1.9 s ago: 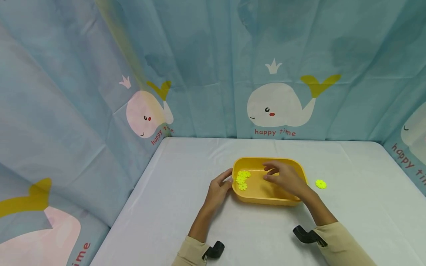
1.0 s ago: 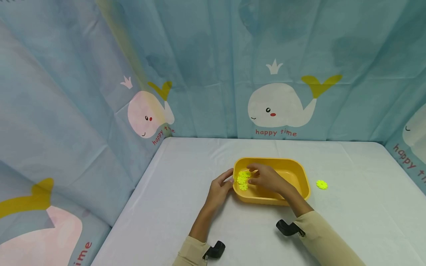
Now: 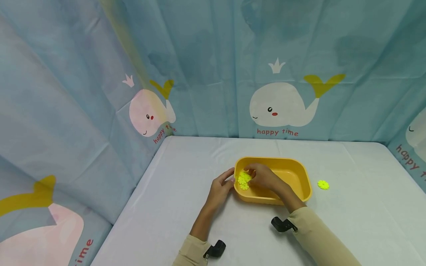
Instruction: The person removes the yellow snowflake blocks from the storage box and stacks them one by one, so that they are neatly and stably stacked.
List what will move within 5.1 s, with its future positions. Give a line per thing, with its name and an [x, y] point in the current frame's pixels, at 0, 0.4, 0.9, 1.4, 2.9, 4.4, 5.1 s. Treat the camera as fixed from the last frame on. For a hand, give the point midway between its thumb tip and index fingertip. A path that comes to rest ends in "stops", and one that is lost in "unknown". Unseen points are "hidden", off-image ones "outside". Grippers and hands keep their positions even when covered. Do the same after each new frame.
yellow snowflake block: [248, 177] [247, 178] [247, 177] [247, 177] [272, 169] [319, 171] [326, 179]
right hand: [243, 178] [244, 179] [243, 179] [244, 179] [269, 171] [316, 174] [326, 182]

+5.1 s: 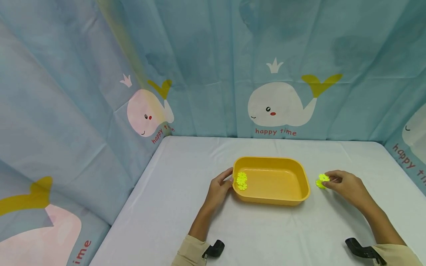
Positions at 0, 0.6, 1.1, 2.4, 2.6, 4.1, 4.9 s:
right hand: [324, 181] [323, 185] [322, 186] [308, 167] [301, 167] [256, 174] [244, 177]

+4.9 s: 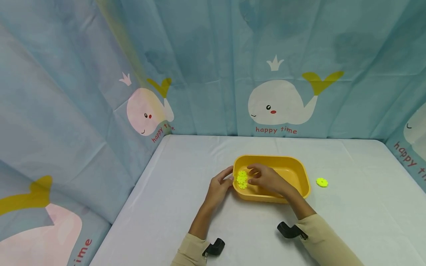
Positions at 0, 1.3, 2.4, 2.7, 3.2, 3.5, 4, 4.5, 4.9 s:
yellow snowflake block: [242, 174] [242, 174] [242, 176] [242, 177] [241, 177] [242, 177] [248, 175] [260, 170] [275, 168]
right hand: [244, 176] [239, 177] [238, 179] [238, 180] [238, 181] [239, 181] [245, 178] [257, 174] [272, 171]

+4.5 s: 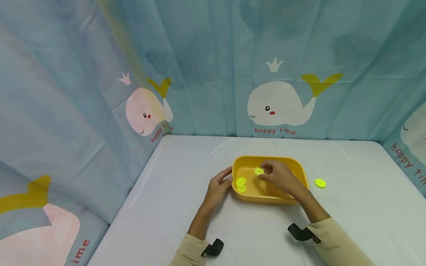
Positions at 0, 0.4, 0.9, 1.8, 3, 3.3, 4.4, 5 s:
yellow snowflake block: [259, 171] [274, 169] [288, 168] [318, 171] [320, 180] stops
right hand: [256, 174] [271, 172] [286, 169] [315, 173] [321, 184] [321, 184] [320, 175] [303, 166]

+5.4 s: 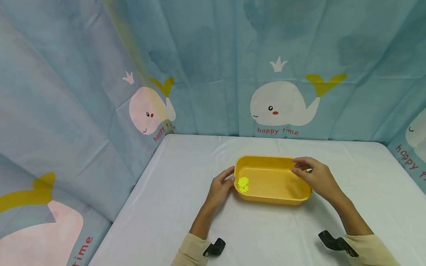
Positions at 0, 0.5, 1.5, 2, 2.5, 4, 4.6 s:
yellow snowflake block: [244, 181] [244, 181] [244, 181] [244, 181] [244, 181] [243, 182] [252, 179]
right hand: [291, 166] [274, 169] [250, 177] [242, 182] [240, 184] [241, 187] [248, 182]

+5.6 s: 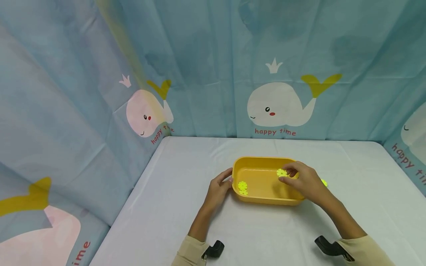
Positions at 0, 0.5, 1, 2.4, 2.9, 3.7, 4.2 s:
yellow snowflake block: [282, 173] [299, 170] [314, 171] [321, 181] [321, 182] [318, 185] [318, 185]
right hand: [279, 176] [296, 172] [310, 173] [321, 185] [320, 185] [316, 175] [305, 170]

